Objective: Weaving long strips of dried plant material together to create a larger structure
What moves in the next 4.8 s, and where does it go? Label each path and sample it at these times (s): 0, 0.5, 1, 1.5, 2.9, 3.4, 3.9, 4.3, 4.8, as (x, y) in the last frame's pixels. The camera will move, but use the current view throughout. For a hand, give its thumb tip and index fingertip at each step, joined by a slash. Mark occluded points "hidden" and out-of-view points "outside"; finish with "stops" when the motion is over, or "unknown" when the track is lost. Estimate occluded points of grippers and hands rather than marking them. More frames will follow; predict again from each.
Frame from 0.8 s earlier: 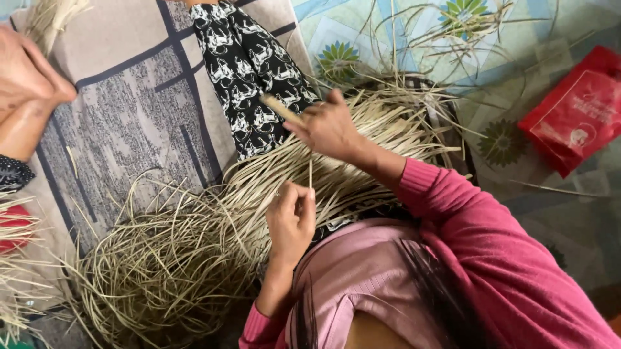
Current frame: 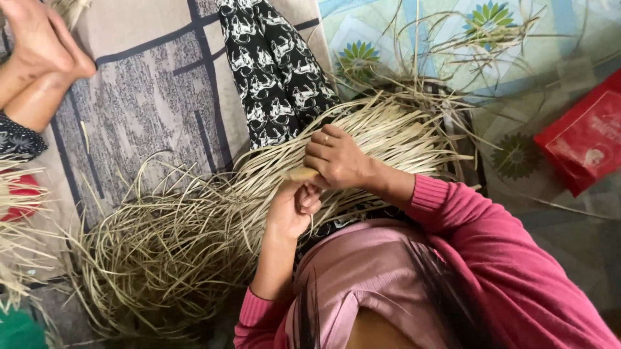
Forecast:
flat bamboo scraping stick: (305, 175) (290, 150) (291, 154) (294, 157) (428, 35) (324, 180) (316, 169) (306, 130) (361, 30)
single dried plant strip: hidden hidden hidden hidden (281, 192) (298, 189) (316, 186) (321, 177) (340, 159)
left hand: (302, 175)/(305, 185) (310, 175)/(308, 176) (311, 179)/(309, 168) (313, 180)/(309, 165) (281, 192)/(289, 192) (306, 175)/(313, 186) (309, 187)/(316, 190) (313, 193)/(321, 187) (318, 211)/(324, 210)
right hand: (302, 181)/(308, 163) (279, 156)/(299, 149) (287, 160)/(308, 156) (291, 159)/(310, 156) outside (312, 182)/(317, 169) (311, 172)/(323, 162) (296, 133)/(282, 107) (347, 24)/outside

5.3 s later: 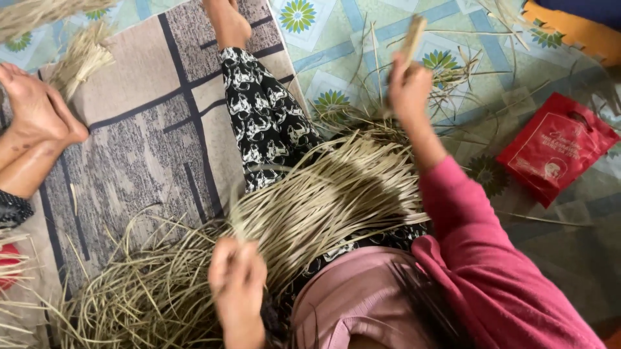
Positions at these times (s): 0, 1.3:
flat bamboo scraping stick: (406, 58) (444, 71)
single dried plant strip: (236, 215) (222, 210)
left hand: (250, 251)/(253, 249) (221, 243)/(219, 231)
right hand: (391, 59)/(385, 77) (436, 62)/(420, 75)

